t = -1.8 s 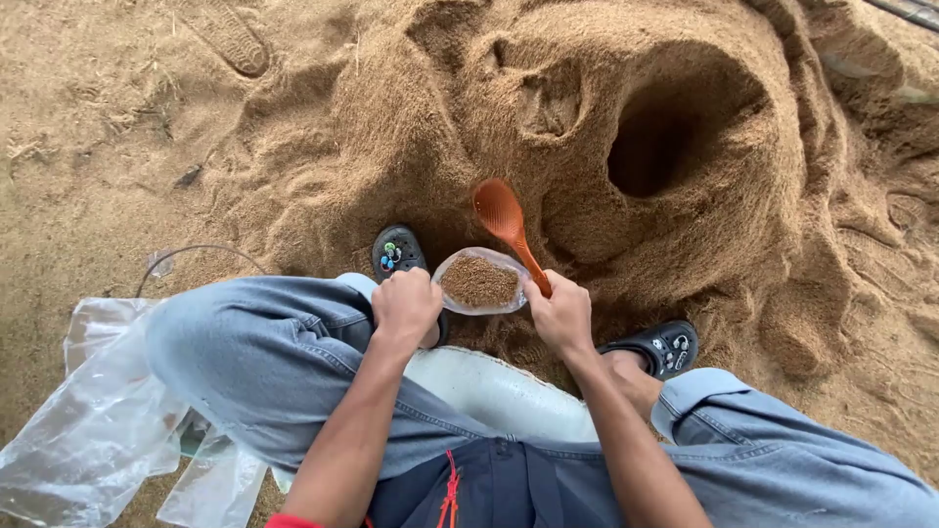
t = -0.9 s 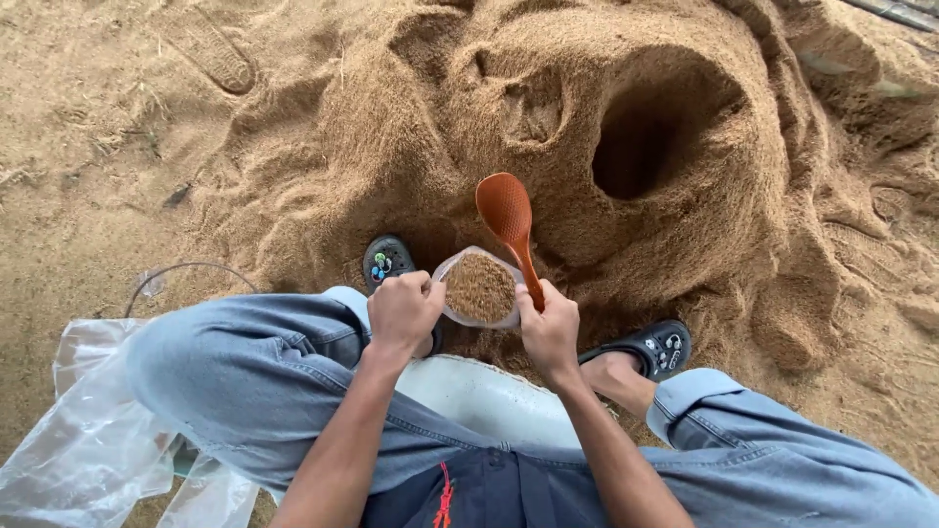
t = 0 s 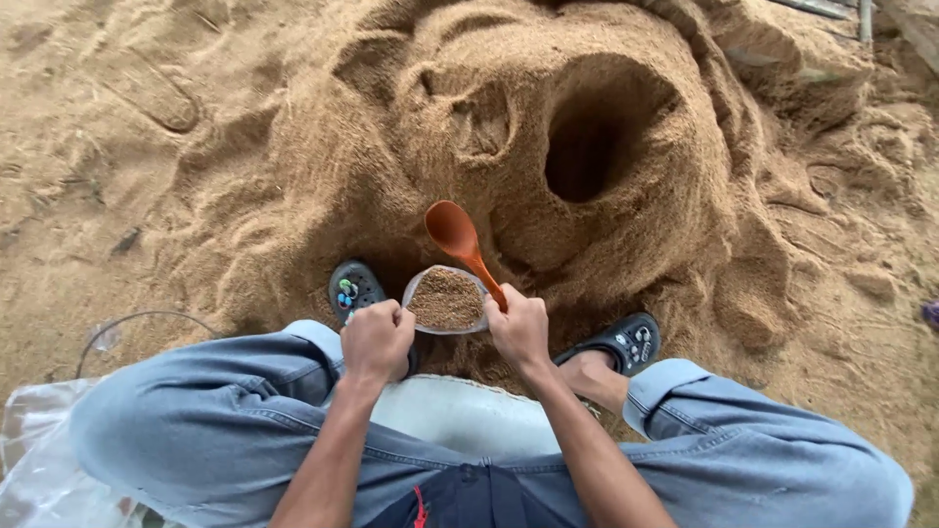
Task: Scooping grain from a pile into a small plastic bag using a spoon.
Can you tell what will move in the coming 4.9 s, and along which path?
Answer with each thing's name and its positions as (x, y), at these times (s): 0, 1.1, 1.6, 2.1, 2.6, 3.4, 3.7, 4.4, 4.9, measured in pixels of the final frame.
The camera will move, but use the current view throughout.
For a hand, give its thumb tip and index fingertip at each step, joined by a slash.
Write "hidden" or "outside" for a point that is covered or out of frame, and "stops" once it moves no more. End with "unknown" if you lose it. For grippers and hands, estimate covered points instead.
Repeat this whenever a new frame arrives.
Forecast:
orange plastic spoon: (464, 246) (582, 202) (549, 236) (581, 202) (588, 196) (531, 263) (528, 232) (583, 198) (587, 190)
left hand: (404, 312)/(394, 332) (396, 260)/(396, 248) (417, 259)/(417, 254) (412, 261)/(414, 255) (414, 256)/(417, 251) (413, 252)/(416, 253) (402, 255)/(406, 254) (408, 254)/(405, 270) (403, 245)/(399, 273)
right hand: (487, 299)/(496, 316) (597, 212)/(585, 228) (581, 251)/(574, 274) (608, 241)/(606, 244) (595, 203)/(597, 203) (564, 273)/(563, 281) (569, 268)/(565, 261) (590, 202)/(582, 211) (608, 206)/(600, 225)

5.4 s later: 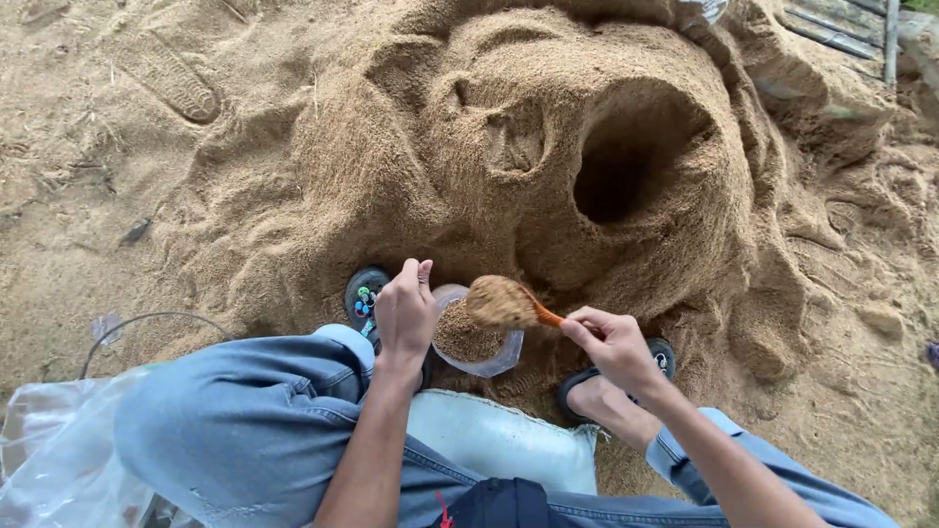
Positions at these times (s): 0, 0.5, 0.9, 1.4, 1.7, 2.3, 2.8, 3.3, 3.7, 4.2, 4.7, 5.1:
orange plastic spoon: (533, 308) (634, 204) (624, 200) (610, 231) (619, 210) (538, 308) (517, 288) (514, 247) (520, 237) (524, 219) (515, 223) (521, 227)
left hand: (429, 262)/(428, 285) (432, 282)/(438, 253) (440, 274)/(433, 254) (415, 296)/(441, 262) (414, 294)/(442, 266) (433, 279)/(437, 263) (436, 262)/(451, 261) (577, 345)/(562, 332) (583, 390)/(598, 321) (545, 342)/(544, 267) (549, 353)/(567, 290) (557, 376)/(572, 308)
right hand: (563, 326)/(562, 333) (651, 247)/(647, 238) (634, 225)/(628, 212) (617, 235)/(614, 235) (640, 234)/(630, 232) (577, 325)/(566, 324) (558, 312)/(557, 312) (537, 279)/(553, 291) (545, 265)/(551, 271) (551, 251)/(548, 258) (542, 260)/(541, 268) (547, 264)/(544, 274)

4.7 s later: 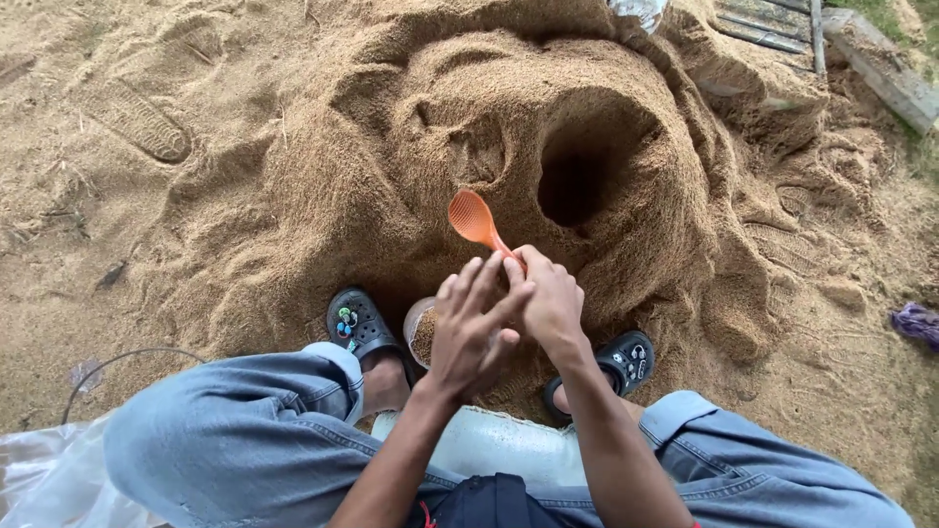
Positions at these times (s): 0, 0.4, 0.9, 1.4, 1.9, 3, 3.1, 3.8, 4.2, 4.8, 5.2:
orange plastic spoon: (480, 227) (487, 231) (588, 217) (575, 210) (535, 275) (583, 205) (576, 214) (572, 210) (548, 269) (548, 233) (600, 198)
small clear plastic bag of grain: (421, 333) (421, 333) (421, 333) (421, 333) (455, 337) stops
left hand: (518, 344)/(532, 285) (527, 365)/(538, 301) (422, 273)/(441, 297) (411, 270)/(429, 287) (430, 320)/(406, 319) (428, 310)/(416, 326) (428, 309)/(415, 325) (432, 306)/(412, 322) (437, 315)/(413, 325) (429, 315)/(411, 322) (430, 306)/(411, 323)
right hand: (508, 259)/(509, 268) (514, 263)/(513, 273) (600, 238)/(600, 240) (587, 222)/(577, 237) (565, 289)/(560, 309) (588, 233)/(585, 225) (585, 232)/(577, 224) (588, 222)/(581, 240) (578, 283)/(572, 306) (589, 274)/(579, 257) (614, 223)/(610, 206)

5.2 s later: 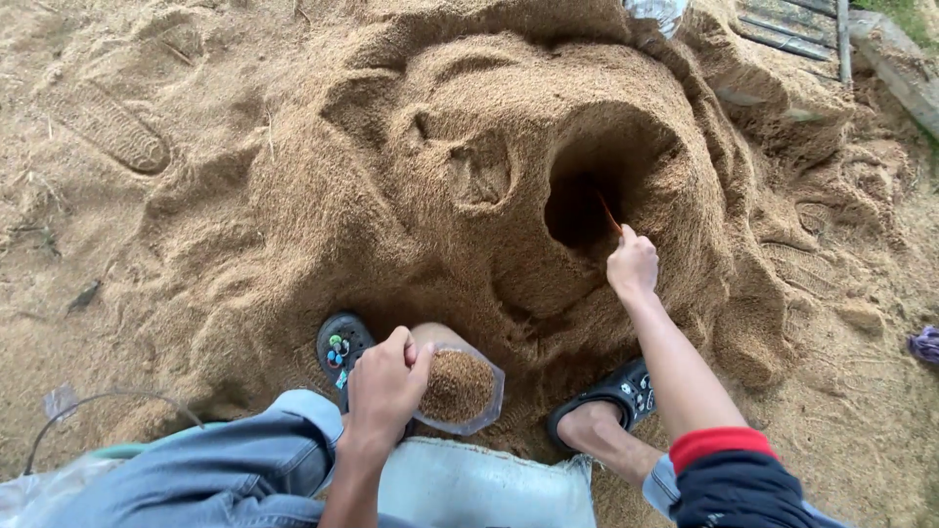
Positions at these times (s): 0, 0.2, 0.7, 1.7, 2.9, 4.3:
orange plastic spoon: (610, 219) (590, 229) (578, 243) (500, 364) (452, 364) (456, 357)
small clear plastic bag of grain: (458, 384) (457, 383) (457, 381) (455, 390) (444, 374) (444, 370)
left hand: (428, 349)/(408, 368) (428, 345)/(409, 365) (431, 340)/(407, 363) (426, 352)/(408, 365) (392, 341)/(396, 355) (403, 377)/(401, 395)
right hand: (625, 245)/(621, 226) (599, 254)/(592, 232) (588, 247)/(584, 245) (548, 385)/(538, 376) (487, 386)/(489, 395) (498, 350)/(501, 358)

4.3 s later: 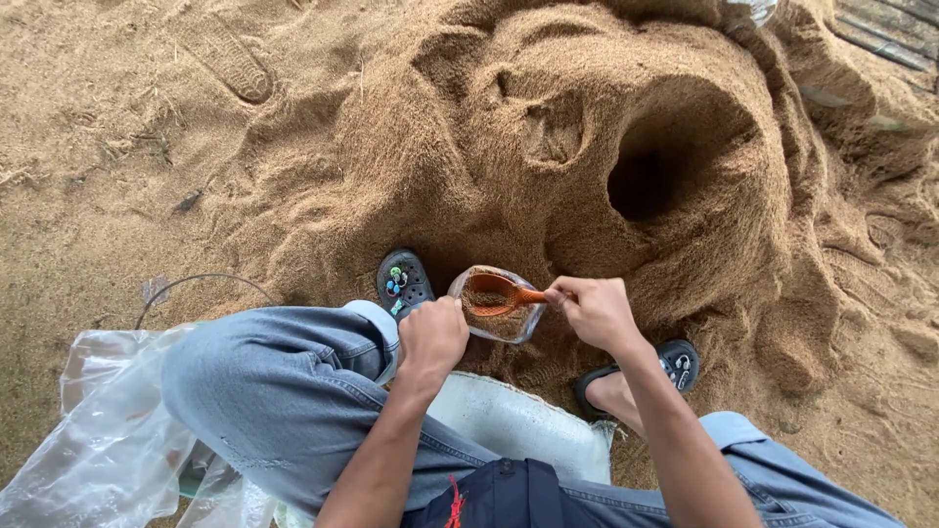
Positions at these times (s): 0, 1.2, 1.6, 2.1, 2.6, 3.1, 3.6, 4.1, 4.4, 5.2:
orange plastic spoon: (508, 295) (497, 300) (499, 316) (496, 323) (494, 311) (492, 328) (481, 336) (496, 315) (493, 317) (526, 310)
left hand: (458, 304)/(451, 323) (509, 305)/(486, 324) (497, 320)/(481, 342) (484, 333)/(482, 342) (486, 317)/(481, 322) (482, 329)/(468, 330) (470, 341)/(456, 341) (483, 331)/(474, 346) (467, 336)/(469, 333) (519, 341)/(517, 347)
right hand: (548, 293)/(549, 303) (508, 337)/(500, 345) (528, 307)/(536, 311) (536, 302)/(531, 311) (534, 301)/(528, 314) (532, 305)/(528, 316) (528, 307)/(526, 319) (534, 303)/(531, 312) (532, 305)/(534, 309) (531, 326)/(519, 309)

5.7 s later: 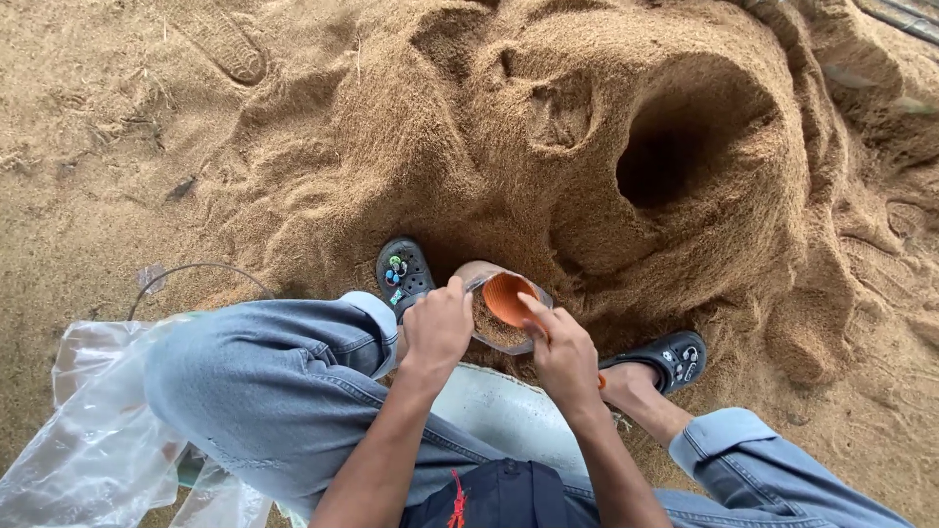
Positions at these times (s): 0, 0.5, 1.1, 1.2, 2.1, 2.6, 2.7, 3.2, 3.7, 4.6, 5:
orange plastic spoon: (516, 307) (506, 309) (554, 308) (559, 309) outside outside outside outside outside outside outside
small clear plastic bag of grain: (497, 311) (502, 305) (499, 304) (501, 304) outside (929, 522) outside outside outside stops
left hand: (470, 294)/(459, 296) (468, 288)/(462, 296) (459, 284)/(457, 299) (464, 288)/(455, 302) (936, 308)/(831, 313) (933, 473)/(895, 471) (909, 499)/(878, 495) outside outside outside outside
right hand: (524, 317)/(520, 294) (510, 324)/(503, 306) (522, 353)/(562, 297) (521, 330)/(564, 304) outside outside outside outside outside outside outside

